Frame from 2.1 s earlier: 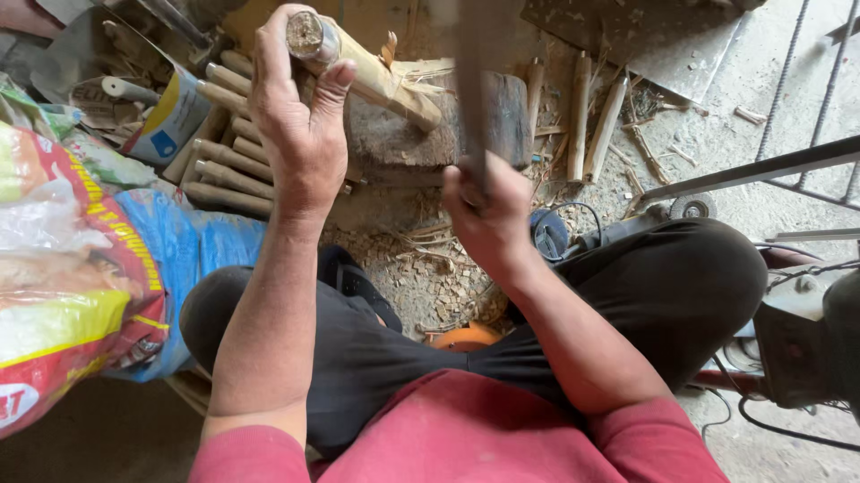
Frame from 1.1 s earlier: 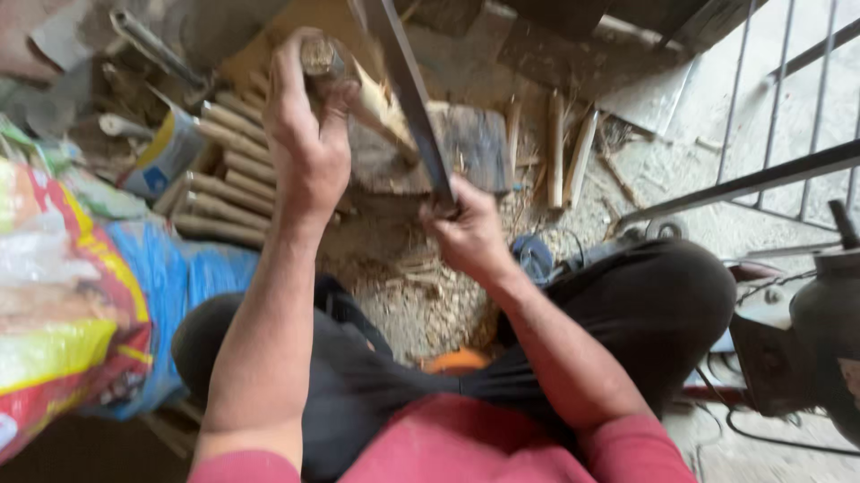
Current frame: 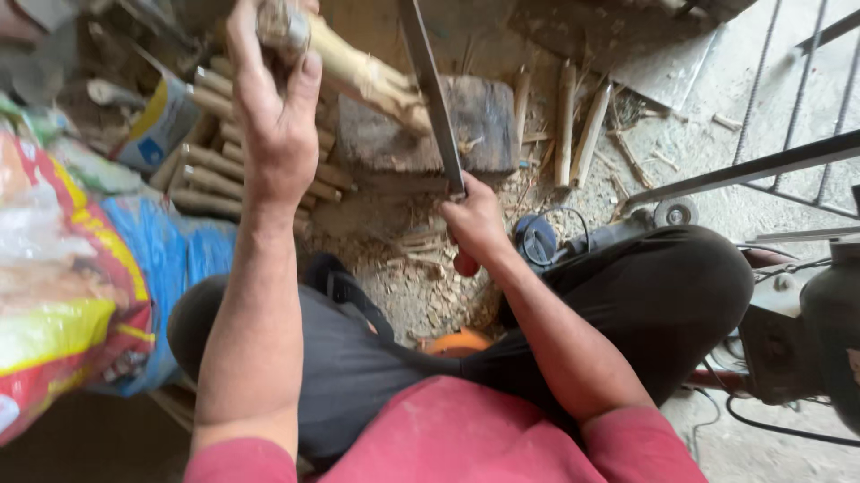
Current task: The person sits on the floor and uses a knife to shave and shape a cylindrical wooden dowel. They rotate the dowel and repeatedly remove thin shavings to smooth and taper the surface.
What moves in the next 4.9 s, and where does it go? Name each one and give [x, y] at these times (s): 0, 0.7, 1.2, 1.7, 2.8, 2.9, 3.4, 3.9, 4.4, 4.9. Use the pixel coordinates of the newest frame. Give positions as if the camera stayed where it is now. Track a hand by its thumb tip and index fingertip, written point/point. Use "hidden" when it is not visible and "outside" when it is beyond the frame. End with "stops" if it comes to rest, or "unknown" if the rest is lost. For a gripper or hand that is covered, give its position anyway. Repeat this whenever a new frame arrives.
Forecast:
wooden dowel with metal ferrule: [353, 72] [354, 62] [364, 63] [367, 53] [371, 64] [380, 108] [368, 75] [353, 67] [345, 83] [354, 85]
large knife with red handle: [435, 107] [416, 98] [421, 95] [426, 105] [438, 122] [453, 116] [429, 122] [426, 115] [406, 124] [425, 119]
left hand: [313, 52]/outside [357, 62]/[308, 25] [374, 67]/[324, 31] [374, 68]/[322, 21] [385, 83]/[328, 32] [388, 75]/[334, 34] [383, 67]/[333, 12] [344, 90]/[295, 57] [344, 74]/[292, 46] [341, 80]/[299, 56]
right hand: [440, 202]/[440, 180] [427, 197]/[437, 206] [432, 197]/[435, 193] [427, 200]/[431, 193] [425, 211]/[436, 207] [441, 195]/[456, 203] [426, 205]/[435, 206] [428, 214]/[426, 198] [422, 206]/[429, 211] [432, 205]/[430, 194]

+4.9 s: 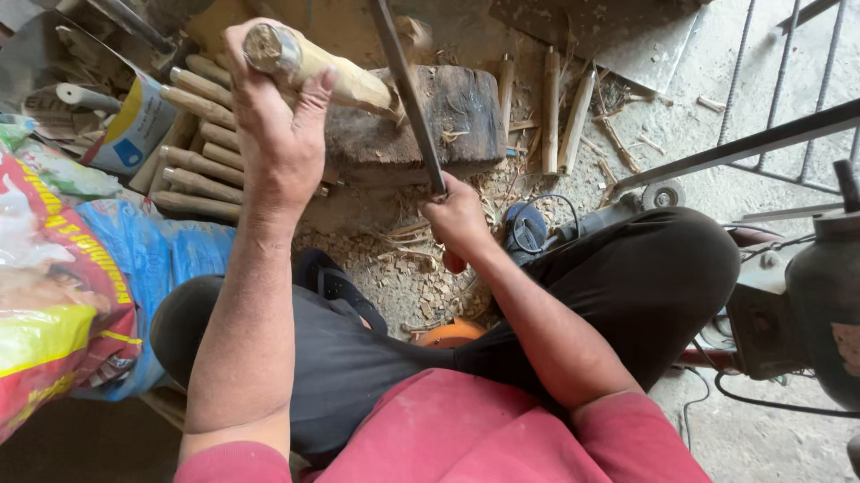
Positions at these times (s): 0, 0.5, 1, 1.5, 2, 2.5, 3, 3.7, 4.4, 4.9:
wooden dowel with metal ferrule: [339, 78] [326, 70] [335, 66] [336, 82] [338, 90] [349, 94] [344, 85] [350, 81] [370, 88] [359, 123]
large knife with red handle: [414, 110] [405, 107] [414, 107] [413, 98] [381, 105] [385, 102] [389, 104] [482, 89] [443, 108] [377, 128]
left hand: [325, 72]/[281, 48] [309, 71]/[234, 24] [309, 65]/outside [319, 78]/[273, 19] [327, 83]/[281, 11] [348, 88]/[308, 31] [333, 76]/[301, 30] [335, 63]/[294, 26] [355, 75]/[314, 36] [327, 98]/[362, 119]
right hand: [423, 199]/[421, 187] [434, 194]/[439, 191] [458, 194]/[456, 180] [417, 197]/[435, 204] [405, 210]/[417, 208] [403, 198]/[410, 200] [406, 193]/[406, 189] [442, 186]/[452, 197] [429, 178]/[434, 184] [409, 215]/[426, 218]

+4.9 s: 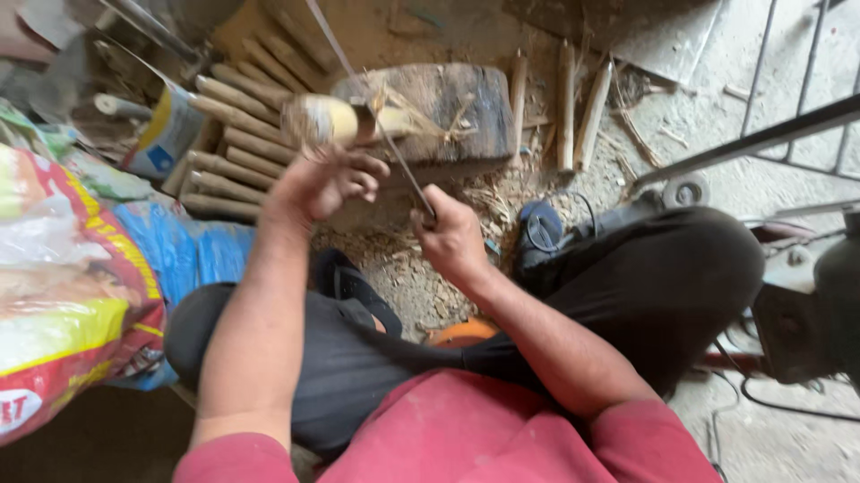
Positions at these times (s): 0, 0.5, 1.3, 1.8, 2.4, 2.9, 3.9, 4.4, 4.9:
wooden dowel with metal ferrule: [363, 123] [355, 116] [375, 171] [377, 113] [328, 82] [325, 98] [332, 80] [312, 82] [316, 84]
large knife with red handle: [380, 127] [424, 125] [395, 132] [459, 107] [415, 103] [378, 123] [405, 116] stops
left hand: [329, 100]/[366, 119] [343, 90]/[371, 104] [377, 129]/[405, 140] [367, 98]/[387, 100] [327, 98]/[281, 38] [328, 104]/[290, 54] [334, 82]/[294, 38] [296, 86]/[266, 47] [309, 77]/[278, 51]
right hand: [414, 213]/[430, 216] [437, 229]/[447, 239] [451, 196]/[455, 191] [445, 197]/[456, 198] [428, 213]/[445, 217] [413, 216]/[422, 216] [428, 203]/[435, 201] [421, 189]/[442, 198] [422, 187]/[434, 196]

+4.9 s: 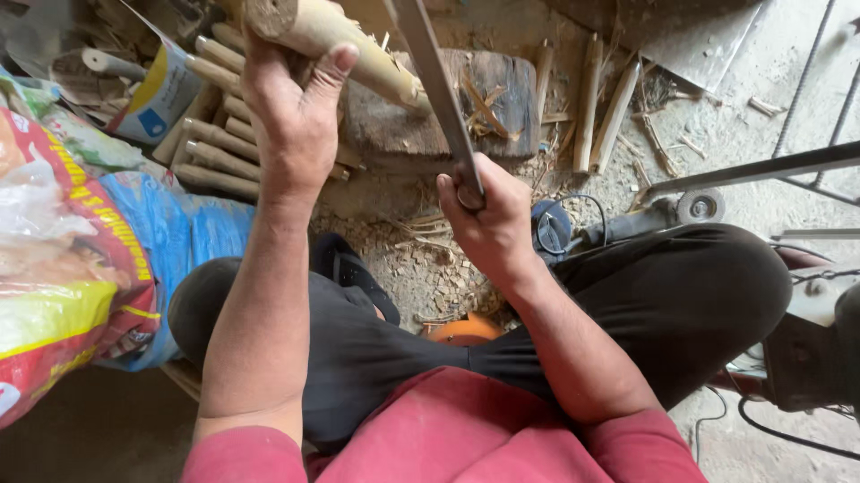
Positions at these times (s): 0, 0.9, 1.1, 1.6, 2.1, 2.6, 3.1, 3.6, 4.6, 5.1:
wooden dowel with metal ferrule: [349, 54] [356, 34] [353, 42] [341, 37] [350, 42] [355, 21] [363, 32] [334, 52] [368, 85] [387, 103]
large knife with red handle: [439, 97] [484, 79] [429, 98] [425, 97] [433, 101] [435, 86] [448, 93] [458, 89] [454, 103] [451, 103]
left hand: [345, 45]/[309, 12] [356, 47]/[321, 15] [355, 34]/[319, 2] [349, 20]/outside [354, 24]/[317, 4] [346, 11]/outside [344, 24]/[313, 3] [339, 59]/[313, 16] [339, 51]/[356, 33] [359, 71]/[376, 58]
right hand: [449, 176]/[459, 187] [451, 159]/[460, 168] [437, 167]/[440, 164] [436, 171]/[433, 156] [442, 173]/[443, 169] [442, 163]/[438, 135] [454, 178]/[456, 156] [457, 176]/[459, 165] [446, 195]/[456, 191] [441, 197]/[450, 194]

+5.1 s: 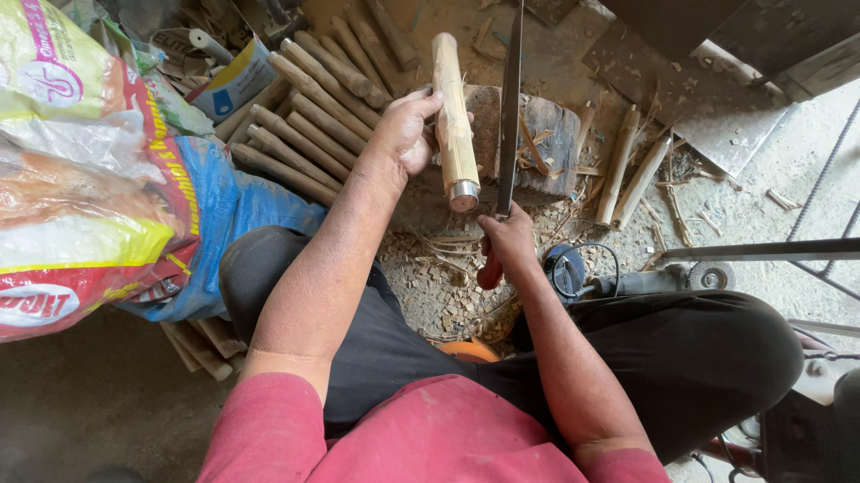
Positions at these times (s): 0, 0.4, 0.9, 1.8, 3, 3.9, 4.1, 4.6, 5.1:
wooden dowel with metal ferrule: [454, 123] [439, 108] [452, 91] [432, 87] [437, 73] [459, 84] [457, 92] [462, 97] [469, 102]
large knife with red handle: [509, 137] [508, 140] [510, 141] [517, 141] [526, 136] [523, 118] [538, 118] [572, 122] [671, 140]
left hand: [440, 90]/[455, 83] [435, 70]/[455, 85] [437, 68]/[466, 77] [343, 30]/[376, 56] [434, 58]/[439, 25] [450, 71]/[441, 5] [445, 83]/[434, 16] [452, 92]/[439, 30] [473, 105]/[456, 46]
right hand: [480, 218]/[488, 217] [480, 218]/[488, 216] [481, 219]/[487, 214] [487, 212]/[497, 211] [500, 213]/[511, 206] [503, 207]/[505, 213] [508, 218]/[506, 218] [524, 225]/[514, 215] [549, 227]/[532, 220]

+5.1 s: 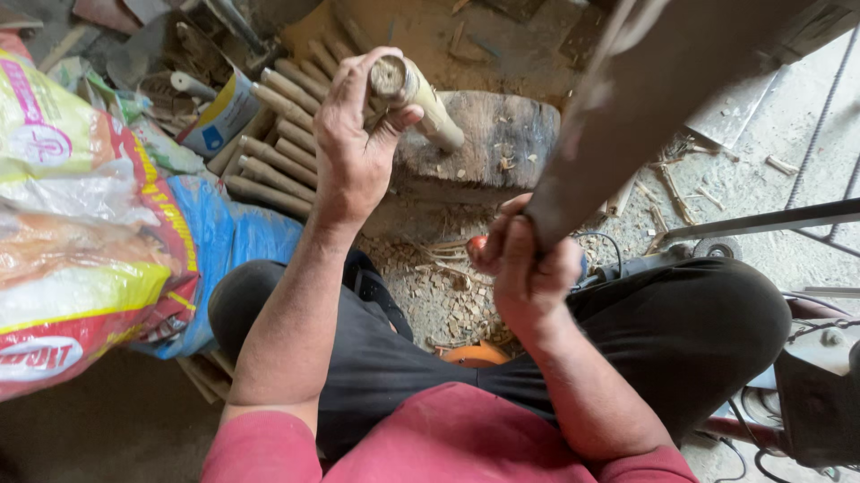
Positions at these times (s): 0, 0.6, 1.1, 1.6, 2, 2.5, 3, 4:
wooden dowel with metal ferrule: [423, 110] [434, 111] [434, 119] [442, 120] [444, 119] [448, 120] [447, 119] [428, 112]
large knife with red handle: [621, 121] [474, 105] [470, 112] [472, 113] [489, 118] [487, 115] [484, 113] [477, 128]
left hand: [428, 112]/[401, 58] [448, 128]/[419, 73] [457, 137]/[431, 78] [465, 139]/[442, 85] [468, 138]/[448, 89] [469, 140]/[446, 86] [466, 142]/[444, 89] [453, 113]/[429, 62]
right hand: [517, 221]/[500, 217] [474, 186]/[476, 188] [475, 191]/[475, 191] [475, 193]/[479, 191] [479, 196]/[472, 193] [484, 192]/[486, 193] [485, 191]/[487, 191] [466, 182]/[464, 190]

